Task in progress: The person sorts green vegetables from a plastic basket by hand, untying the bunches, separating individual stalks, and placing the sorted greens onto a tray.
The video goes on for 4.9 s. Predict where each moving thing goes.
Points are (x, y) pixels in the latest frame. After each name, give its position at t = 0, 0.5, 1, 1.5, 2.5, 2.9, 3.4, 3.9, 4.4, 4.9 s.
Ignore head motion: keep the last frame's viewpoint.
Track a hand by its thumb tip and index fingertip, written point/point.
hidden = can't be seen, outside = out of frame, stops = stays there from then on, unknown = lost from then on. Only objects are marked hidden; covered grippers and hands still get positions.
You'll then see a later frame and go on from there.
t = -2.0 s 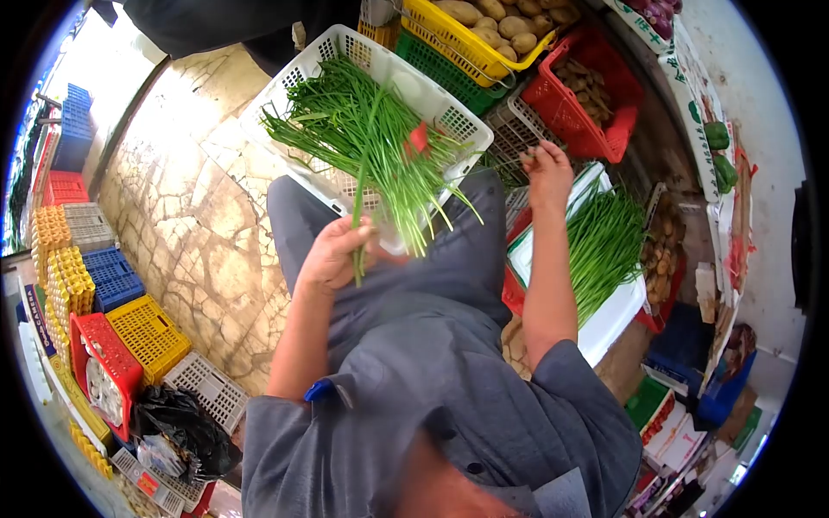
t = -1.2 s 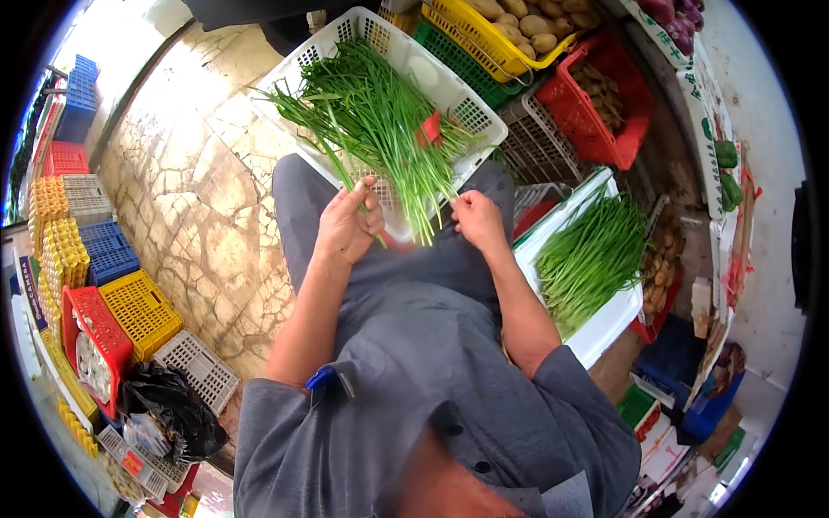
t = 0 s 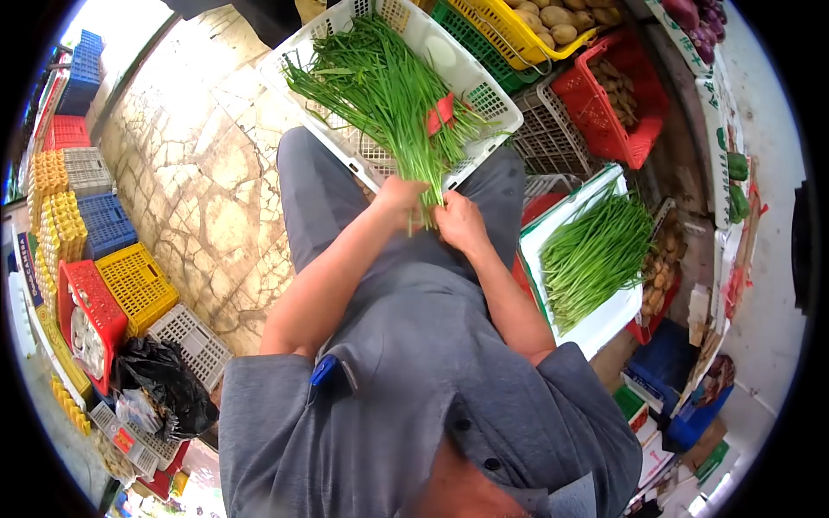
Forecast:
handful of green chives: (417, 158) (410, 138) (341, 157) (319, 183) (310, 170) (306, 197) (331, 209) (333, 224) (334, 222) (341, 238)
left hand: (426, 181)/(423, 189) (420, 170)/(418, 177) (332, 197)/(356, 188) (315, 209)/(339, 203) (303, 216)/(328, 202) (304, 252)/(320, 244) (321, 281)/(325, 280) (313, 290)/(317, 293) (314, 291)/(317, 296) (320, 293)/(322, 290)
right hand: (436, 205)/(442, 206) (410, 222)/(422, 211) (397, 198)/(396, 194) (339, 182)/(345, 193) (562, 183)/(562, 177) (389, 207)/(379, 203) (368, 166)/(357, 166) (461, 121)/(454, 122) (423, 182)/(417, 187) (349, 196)/(348, 193)

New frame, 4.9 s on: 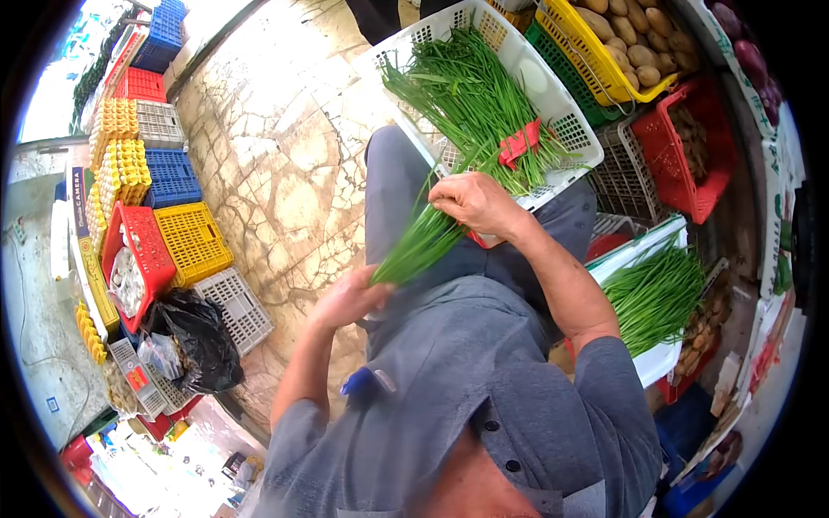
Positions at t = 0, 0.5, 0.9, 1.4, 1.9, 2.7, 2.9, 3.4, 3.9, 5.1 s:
handful of green chives: (422, 241) (427, 224) (426, 196) (622, 168) (651, 226) (739, 306) (685, 267) (657, 268) hidden hidden
red tie band: (519, 142) (519, 142) (519, 142) (519, 142) (519, 142) (519, 142) (519, 142) (519, 142) (521, 141) (534, 128)
left hand: (390, 288)/(392, 286) (388, 280)/(387, 286) (388, 253)/(393, 250) (608, 222)/(609, 219) (633, 276)/(632, 268) (628, 255)/(623, 250) (580, 223)/(576, 220) (519, 193)/(518, 190) (487, 185)/(489, 185) (476, 178)/(481, 177)
right hand: (438, 203)/(437, 199) (488, 184)/(489, 181) (628, 219)/(635, 210) (604, 260)/(600, 249) (588, 294)/(595, 276) (721, 316)/(718, 309) (644, 278)/(642, 279) (615, 286)/(613, 287) (537, 151)/(535, 145) (512, 153)/(524, 148)

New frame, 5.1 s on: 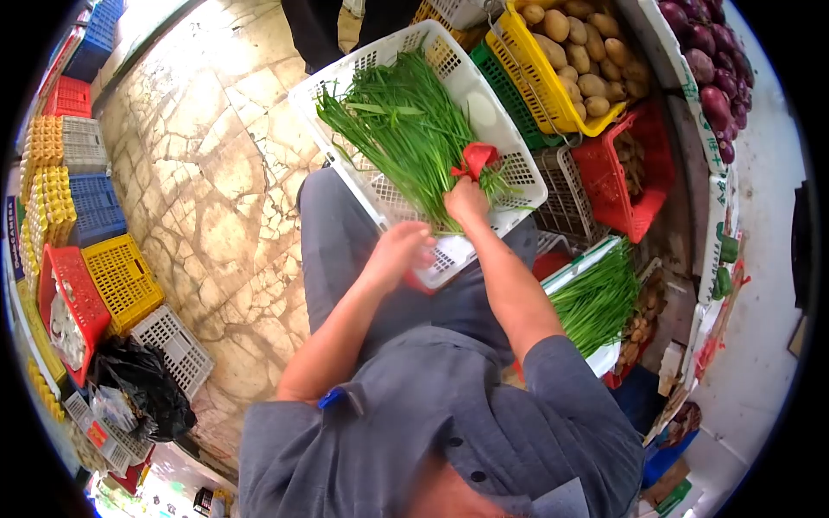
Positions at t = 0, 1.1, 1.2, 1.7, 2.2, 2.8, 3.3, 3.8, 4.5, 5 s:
handful of green chives: hidden hidden hidden (442, 163) (457, 188) (463, 199) (469, 203) (503, 215) (529, 246) (520, 232)
left hand: (423, 233)/(426, 228) (421, 228)/(424, 224) (421, 229)/(424, 225) (421, 229)/(422, 223) (462, 231)/(466, 233) (458, 251)/(458, 254) (480, 262)/(484, 264) (465, 219)/(462, 216) (568, 220)/(553, 219) (525, 287)/(508, 289)
right hand: (453, 191)/(465, 184) (473, 197)/(475, 198) (470, 198)/(471, 198) (470, 199)/(468, 201) (485, 249)/(479, 247) (485, 252)/(477, 257) (483, 260)/(478, 251) (501, 280)/(498, 272) (513, 289)/(512, 280) (508, 291)/(504, 279)

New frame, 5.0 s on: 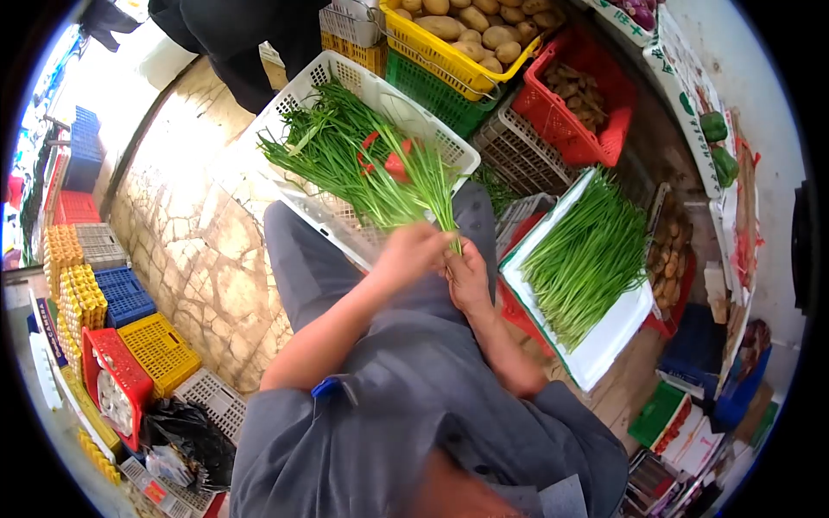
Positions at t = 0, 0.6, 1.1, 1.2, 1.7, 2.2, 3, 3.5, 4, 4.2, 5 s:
handful of green chives: (433, 188) (392, 187) (358, 193) (351, 191) (356, 194) (360, 204) (385, 194) (384, 203) (305, 201) (308, 195) (354, 179)
left hand: (451, 236)/(443, 246) (412, 228)/(413, 225) (375, 243)/(375, 241) (368, 246)/(368, 243) (364, 255)/(368, 255) (353, 255)/(357, 257) (359, 264)/(355, 260) (353, 267)/(351, 259) (308, 247)/(321, 255) (307, 242)/(321, 243) (379, 200)/(390, 194)
right hand: (448, 249)/(443, 240) (407, 267)/(408, 262) (408, 214)/(404, 200) (401, 218)/(396, 207) (422, 171)/(419, 169) (416, 168)/(425, 176) (476, 147)/(468, 157) (448, 155)/(452, 164) (521, 196)/(527, 190) (525, 193)/(530, 196) (413, 235)/(416, 210)

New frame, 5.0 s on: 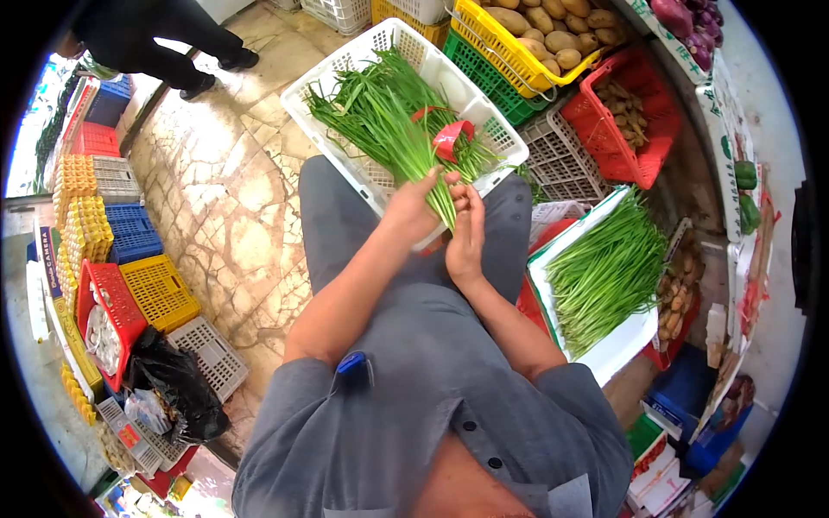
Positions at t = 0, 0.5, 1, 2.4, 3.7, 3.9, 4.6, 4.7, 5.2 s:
handful of green chives: (412, 145) (427, 153) (492, 158) (514, 213) (622, 256) (675, 253) (628, 253) hidden hidden
left hand: (432, 171)/(443, 168) (449, 202)/(452, 202) (470, 236)/(464, 227) (382, 101)/(393, 105) (435, 109)/(432, 116) (415, 128)/(412, 138) (386, 143)/(383, 156) (388, 152)/(382, 164) (356, 174)/(353, 168)
right hand: (464, 212)/(468, 189) (461, 188)/(448, 188) (484, 199)/(476, 191) (525, 264)/(519, 256) (610, 292)/(608, 278) (649, 279)/(652, 269) (587, 230)/(591, 227) (562, 204)/(562, 199) (411, 182)/(423, 180)

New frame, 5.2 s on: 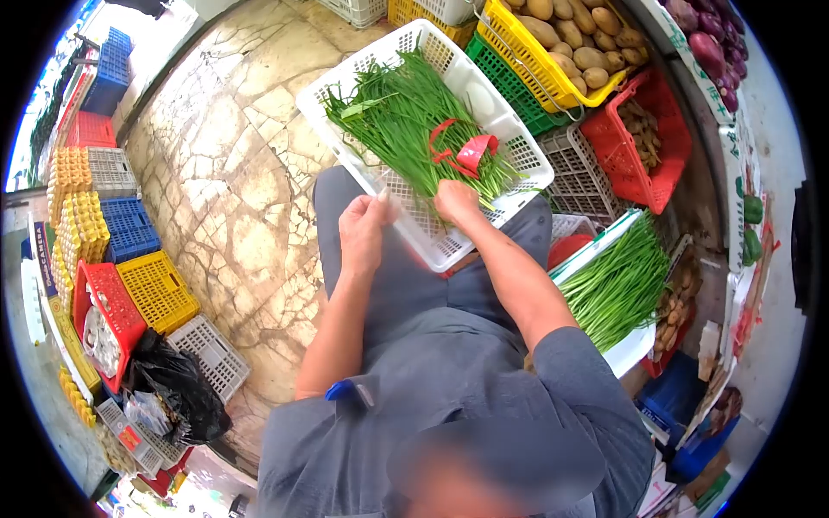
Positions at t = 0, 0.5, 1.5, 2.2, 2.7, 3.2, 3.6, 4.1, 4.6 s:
handful of green chives: hidden (426, 166) (418, 156) (420, 162) (429, 168) (441, 175) (461, 180) (444, 178) (453, 186)
left hand: (385, 197)/(379, 186) (401, 199)/(404, 196) (450, 208)/(457, 215) (448, 210)/(453, 206) (455, 211)/(452, 203) (466, 217)/(468, 214) (478, 225)/(488, 229) (474, 221)/(473, 221) (474, 227)/(477, 223)
right hand: (433, 198)/(445, 196) (453, 197)/(455, 196) (446, 187)/(448, 193) (447, 185)/(447, 190) (470, 204)/(469, 212) (482, 221)/(474, 224) (523, 222)/(515, 221) (478, 252)/(483, 240) (489, 239)/(481, 241)

